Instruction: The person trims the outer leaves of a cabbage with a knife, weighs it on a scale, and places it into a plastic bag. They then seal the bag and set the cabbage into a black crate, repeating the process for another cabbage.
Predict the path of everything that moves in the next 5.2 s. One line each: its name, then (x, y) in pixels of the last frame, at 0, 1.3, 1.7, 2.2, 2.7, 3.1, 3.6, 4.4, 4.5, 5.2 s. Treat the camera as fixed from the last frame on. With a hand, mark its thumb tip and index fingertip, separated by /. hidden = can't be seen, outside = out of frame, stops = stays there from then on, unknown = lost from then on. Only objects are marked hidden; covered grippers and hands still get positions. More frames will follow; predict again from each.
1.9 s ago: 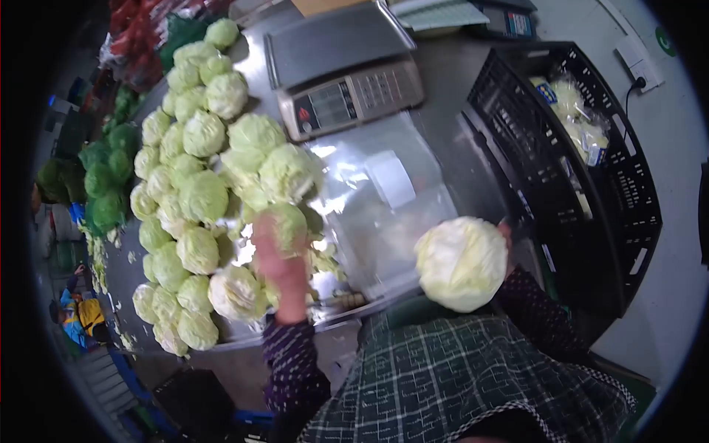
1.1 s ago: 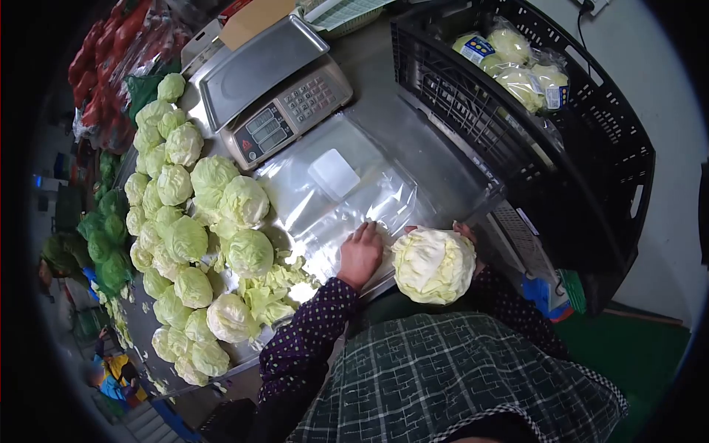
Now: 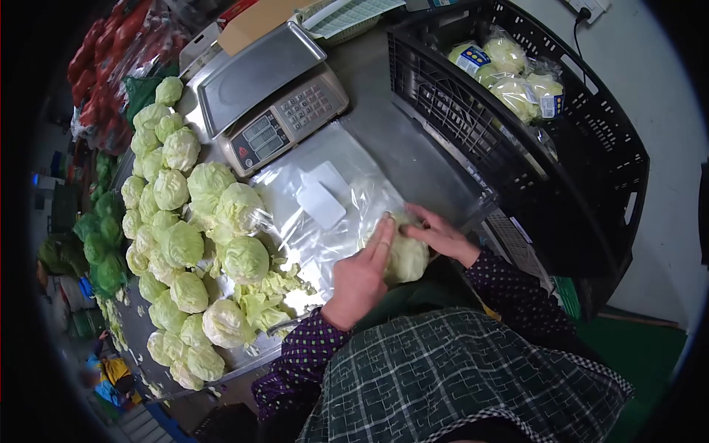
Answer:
pale whitish cabbage: (401, 250) (367, 263) (370, 267) (348, 271) (345, 250) (362, 247) (300, 265) (326, 284) (355, 301) (336, 339)
clear plastic bag with label: (346, 221) (332, 242) (338, 245) (331, 261) (330, 236) (345, 235) (290, 262) (335, 293) (356, 308) (335, 355)
left hand: (377, 271)/(393, 221) (348, 297)/(357, 255) (351, 299)/(360, 268) (307, 310)/(301, 251) (312, 287)/(326, 288) (346, 305)/(348, 290) (222, 294)/(224, 304) (283, 333)/(278, 338) (326, 353)/(321, 356) (342, 363)/(327, 367)
right hand: (403, 236)/(405, 206) (399, 236)/(399, 229) (407, 249)/(406, 247) (403, 230)/(408, 236) (401, 211)/(403, 210) (383, 219)/(380, 208) (349, 182)/(357, 179) (396, 214)/(397, 206) (421, 239)/(422, 227) (357, 387)/(362, 371)

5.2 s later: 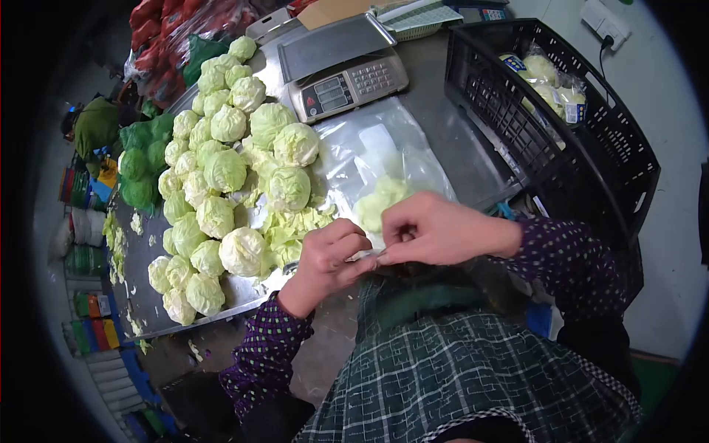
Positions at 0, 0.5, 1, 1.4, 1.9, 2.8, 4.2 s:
pale whitish cabbage: (383, 206) (375, 199) (365, 184) (381, 204) (365, 205) (574, 123) hidden
round light green cabbage: (225, 171) (225, 171) (225, 171) (225, 171) (225, 171) (225, 171) (267, 148)
clear plastic bag with label: (385, 203) (381, 207) (365, 179) (378, 191) (369, 203) (576, 126) hidden
left hand: (374, 256)/(360, 252) (361, 269)/(308, 205) (303, 198)/(327, 194) (321, 208)/(345, 215) (330, 220)/(334, 211) (427, 149)/(430, 153) (223, 177)/(216, 169)
right hand: (396, 250)/(403, 238) (479, 210)/(474, 193) (426, 174)/(421, 175) (426, 174)/(425, 175) (403, 158)/(397, 153) (600, 131)/(585, 130) (268, 98)/(254, 125)

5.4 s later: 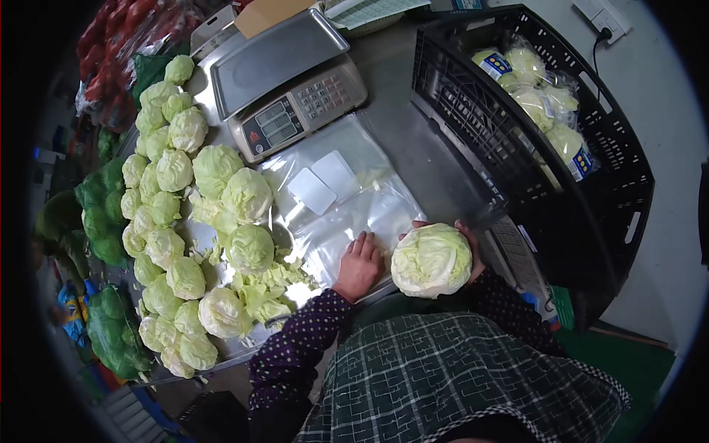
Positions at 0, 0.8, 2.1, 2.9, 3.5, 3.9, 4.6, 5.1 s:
round light green cabbage: (431, 260) (406, 242) (367, 215) (330, 290) (336, 294) (334, 315) (343, 314) (342, 318)
clear plastic bag with label: (341, 213) (365, 212) (350, 204) (340, 261) (359, 309) (344, 325) stops
left hand: (376, 256)/(373, 244) (373, 257)/(382, 212) (372, 280)/(371, 268) (266, 329)/(261, 331) (332, 361)/(315, 356) (337, 371)/(314, 369) (349, 378)/(327, 377) (348, 376)/(326, 377)
right hand: (459, 219)/(416, 224) (423, 221)/(408, 202) (390, 181)/(404, 178) (374, 213)/(380, 198) (338, 364)/(331, 347) (362, 423)/(368, 420) (358, 414)/(365, 402) (370, 413)/(374, 406)

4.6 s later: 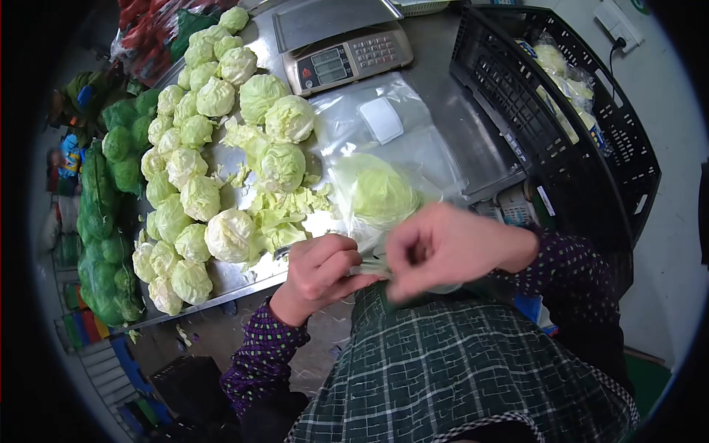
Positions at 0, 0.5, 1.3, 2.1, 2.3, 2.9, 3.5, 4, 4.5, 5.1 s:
round light green cabbage: (383, 196) (384, 196) (358, 177) (345, 154) (345, 141) (392, 164) (599, 68) (604, 121) hidden hidden
clear plastic bag with label: (388, 210) (388, 211) (372, 209) (340, 155) (342, 143) (393, 162) (601, 67) (604, 122) hidden hidden
left hand: (376, 275)/(354, 263) (376, 270)/(353, 262) (361, 291)/(326, 250) (306, 196)/(315, 198) (298, 182)/(307, 186) (356, 213)/(349, 196) (534, 119)/(542, 97) (440, 148)/(437, 143) (248, 114)/(239, 124) (235, 96)/(240, 108)
right hand: (392, 298)/(401, 285) (412, 285)/(417, 276) (542, 234)/(544, 235) (486, 256)/(480, 240) (410, 175)/(419, 137) (420, 191)/(416, 177) (637, 89)/(613, 70) (605, 136)/(596, 134) (441, 41)/(438, 43) (240, 91)/(253, 74)

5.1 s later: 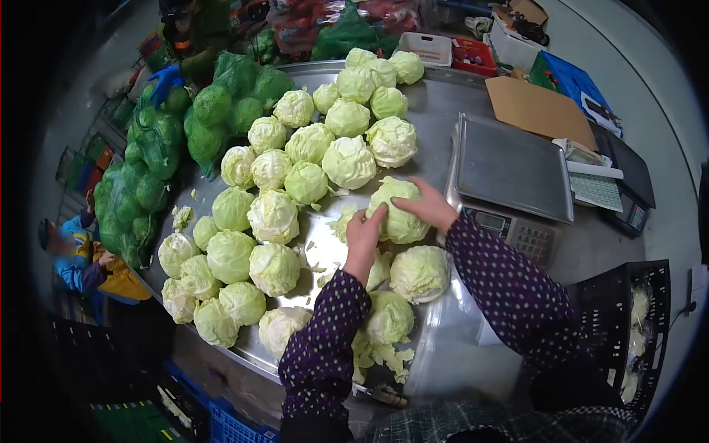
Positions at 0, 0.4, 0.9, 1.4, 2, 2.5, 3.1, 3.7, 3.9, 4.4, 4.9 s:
large leafy green cabbage: (399, 210) (411, 198) (410, 223) (427, 229) (473, 340) (522, 379) (518, 401) (524, 398) (507, 405) (498, 409) (494, 423)
loose outer cabbage leaf: hidden hidden (353, 251) (350, 267) hidden hidden hidden hidden hidden hidden hidden
left hand: (382, 205)/(374, 211) (405, 225)/(379, 194) (400, 260)/(360, 245) (319, 262)/(315, 249) (462, 383)/(438, 328) (498, 393)/(505, 368) (526, 418)/(520, 415) (522, 433)/outside outside (497, 432)/(525, 403) (498, 416)/(495, 416)
right hand: (392, 206)/(411, 181) (436, 188)/(432, 169) (430, 235)/(447, 185) (486, 213)/(446, 195) (530, 316)/(477, 306) (568, 376)/(552, 359) (563, 405)/(539, 370) (568, 403)/(546, 360) (547, 398)/(530, 361) (545, 409)/(525, 366) (546, 415)/(509, 382)

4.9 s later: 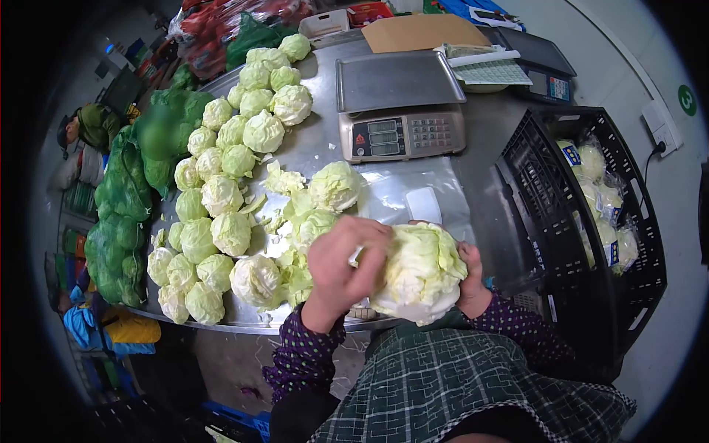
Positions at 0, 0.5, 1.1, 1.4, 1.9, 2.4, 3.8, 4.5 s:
large leafy green cabbage: (415, 271) (476, 284) (459, 294) (454, 289) (464, 286) (465, 284) (462, 293) (436, 328)
clear plastic bag with label: (419, 216) (417, 234) (419, 231) (421, 230) (424, 234) (443, 239) (478, 273) (436, 309)
left hand: (378, 236)/(377, 238) (424, 284)/(426, 269) (427, 284)/(429, 269) (423, 274)/(426, 264) (424, 290)/(448, 252) (451, 291)/(479, 254) (447, 292)/(421, 300) (417, 378)/(412, 375)
right hand: (467, 244)/(415, 227) (518, 262)/(487, 254) (490, 274)/(470, 273) (486, 267)/(465, 268) (491, 262)/(463, 256) (477, 271)/(470, 255) (541, 222)/(537, 218) (478, 354)/(476, 339)

